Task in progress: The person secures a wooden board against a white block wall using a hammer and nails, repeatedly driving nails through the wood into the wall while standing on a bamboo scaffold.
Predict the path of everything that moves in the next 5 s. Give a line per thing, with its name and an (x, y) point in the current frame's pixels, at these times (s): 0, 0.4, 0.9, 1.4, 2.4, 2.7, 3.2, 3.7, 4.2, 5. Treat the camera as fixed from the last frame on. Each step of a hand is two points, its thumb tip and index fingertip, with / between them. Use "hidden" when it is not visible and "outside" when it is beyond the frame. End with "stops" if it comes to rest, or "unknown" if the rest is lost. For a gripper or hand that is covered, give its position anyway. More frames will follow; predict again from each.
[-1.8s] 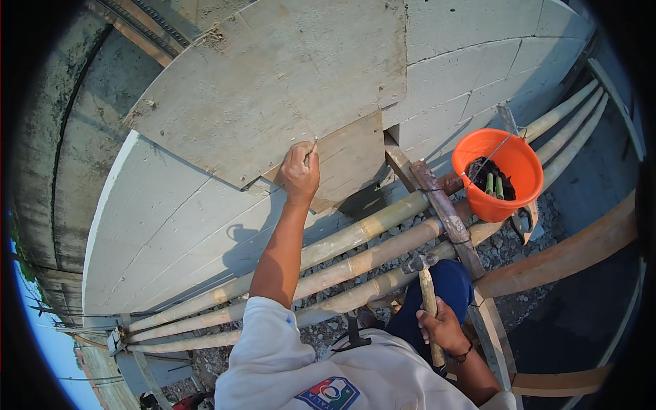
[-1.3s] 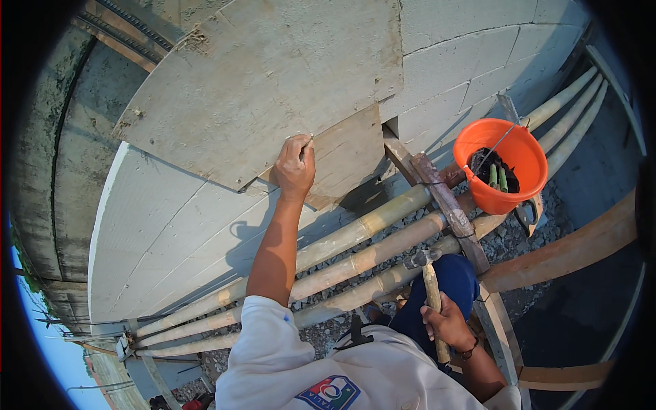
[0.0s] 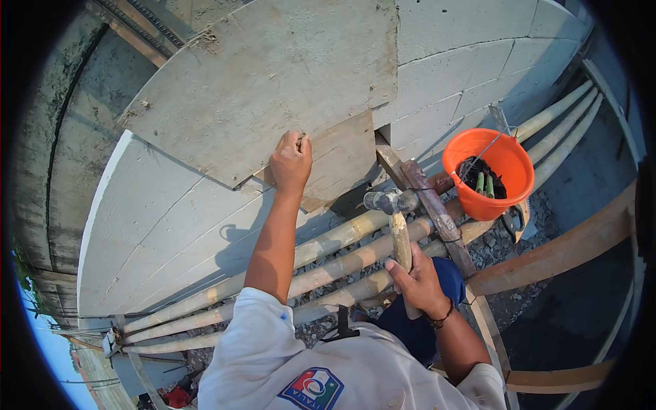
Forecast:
wooden-handled hammer: (401, 240) (348, 162) (331, 144) (329, 141) (331, 144) (332, 144) (424, 261) (422, 285) (421, 285) (416, 290)
left hand: (305, 134)/(298, 136) (306, 133)/(299, 135) (310, 132)/(305, 133) (309, 133)/(304, 133) (312, 134)/(303, 135) (310, 133)/(302, 135) (233, 118)/(225, 111) (221, 98)/(207, 89) (263, 168)/(267, 184) (411, 174)/(411, 169)
right hand: (388, 262)/(393, 249) (345, 185)/(353, 170) (334, 166)/(344, 135) (335, 163)/(344, 131) (335, 160)/(344, 129) (338, 167)/(345, 135) (414, 274)/(415, 254) (413, 295)/(416, 273) (413, 294)/(415, 275) (410, 300)/(413, 275)

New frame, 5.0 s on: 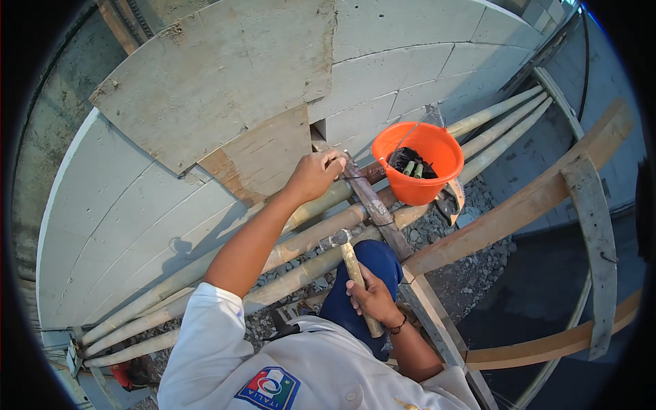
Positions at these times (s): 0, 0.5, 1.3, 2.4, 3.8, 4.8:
wooden-handled hammer: (355, 273) (355, 280) (364, 279) (355, 263) (266, 195) (245, 201)
small metal nail: hidden hidden hidden (225, 232) (227, 160) (219, 166)
left hand: (343, 160)/(343, 158) (403, 163)/(408, 166) (404, 161)/(406, 159) (224, 231)/(225, 226) (219, 155)/(226, 158) (214, 161)/(221, 164)
right hand: (349, 282)/(351, 260) (351, 293)/(349, 274) (355, 281)/(353, 265) (347, 263)/(348, 259) (247, 202)/(253, 207) (228, 209)/(233, 215)

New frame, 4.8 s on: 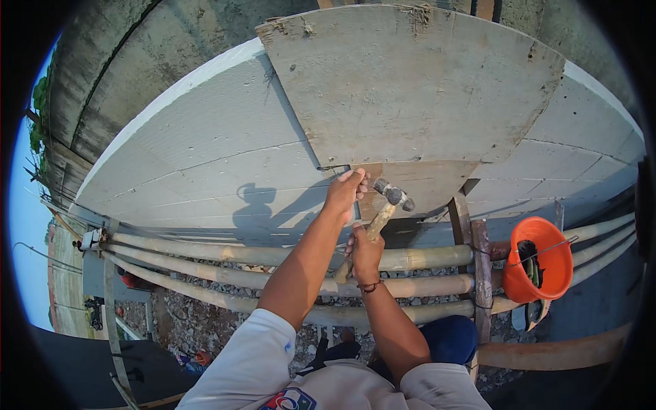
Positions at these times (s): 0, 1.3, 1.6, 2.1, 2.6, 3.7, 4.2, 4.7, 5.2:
wooden-handled hammer: (377, 222) (385, 248) (368, 230) (370, 237) (354, 227) (347, 222) (347, 219) (343, 214) (347, 213)
right hand: (357, 222)/(358, 230) (374, 243)/(376, 246) (383, 218)/(364, 222) (381, 216)/(368, 220) (364, 205)/(350, 208) (361, 205)/(350, 204) (358, 204)/(345, 207) stops

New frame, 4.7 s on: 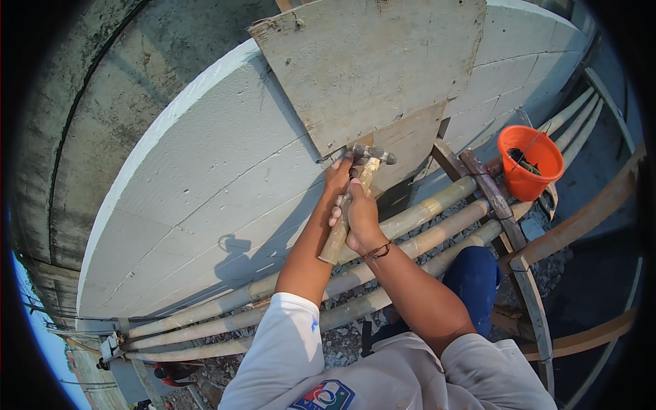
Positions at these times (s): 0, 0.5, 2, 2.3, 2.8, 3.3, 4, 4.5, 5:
wooden-handled hammer: (358, 193) (360, 190) (493, 286) (497, 273) (498, 277) (498, 288) (499, 282) (501, 272) (504, 278)
small metal nail: hidden hidden hidden hidden hidden hidden hidden (442, 171) (416, 148)
left hand: (349, 149)/(359, 155) (352, 150)/(361, 159) (358, 140)/(364, 151) (442, 143)/(432, 116) (445, 137)/(436, 105) (511, 161)/(511, 164) (500, 167)/(501, 167) (444, 167)/(444, 168) (425, 149)/(420, 150)
right hand: (368, 176)/(356, 185) (362, 178)/(354, 187) (483, 289)/(484, 289) (491, 280)/(492, 280) (492, 285)/(491, 287) (492, 296)/(488, 295) (490, 291)/(491, 291) (493, 281)/(494, 283) (496, 286)/(496, 286)

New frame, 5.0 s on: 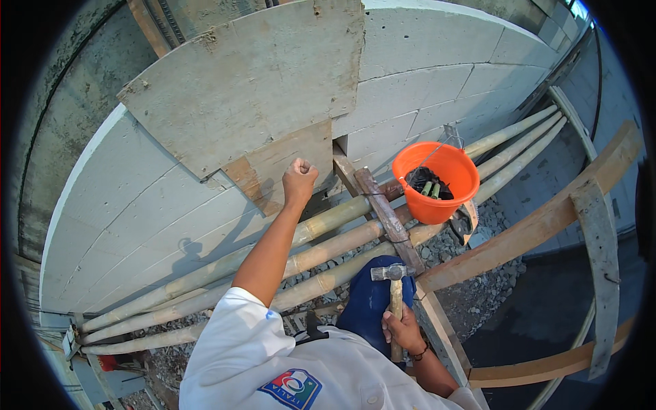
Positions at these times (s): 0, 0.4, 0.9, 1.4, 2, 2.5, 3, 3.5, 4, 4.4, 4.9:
wooden-handled hammer: (396, 302) (384, 311) (381, 317) (377, 327) (334, 169) (330, 168) (326, 169) (327, 160) (326, 161) (329, 176) (330, 161)
small metal nail: (304, 166) (307, 157) (308, 138) (297, 129) hidden hidden hidden hidden hidden hidden hidden
left hand: (313, 166)/(309, 168) (311, 155)/(310, 154) (314, 133)/(312, 134) (309, 124)/(303, 126) (313, 130)/(311, 126) (313, 131)/(313, 130) (315, 132)/(310, 128) (313, 130)/(311, 127) (311, 134)/(310, 129) (250, 133)/(245, 124) (216, 41)/(189, 17)
right hand: (384, 311)/(388, 310) (375, 321)/(379, 319) (375, 327)/(377, 323) (375, 335)/(374, 330) (335, 188)/(345, 176) (328, 175)/(342, 165) (324, 177)/(338, 172) (327, 172)/(340, 168) (328, 170)/(339, 166) (328, 170)/(339, 164) (322, 173)/(335, 170)

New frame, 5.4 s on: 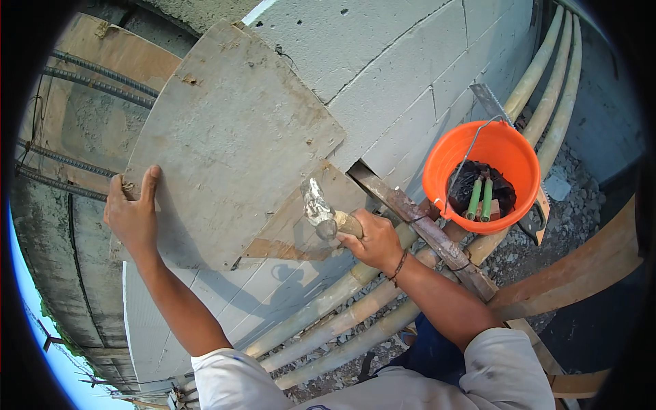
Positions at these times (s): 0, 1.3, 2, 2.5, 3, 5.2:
wooden-handled hammer: (344, 222) (356, 193) (520, 150) hidden hidden hidden
left hand: (155, 164)/(124, 176) (158, 160)/(124, 168) (219, 226)/(191, 203) (302, 353)/(283, 346) (308, 352)/(282, 345) (378, 391)/(385, 389)
right hand: (341, 223)/(357, 213) (353, 205)/(367, 204) (524, 157)/(535, 150) (479, 163)/(494, 140) (398, 267)/(403, 251) (392, 354)/(384, 353)

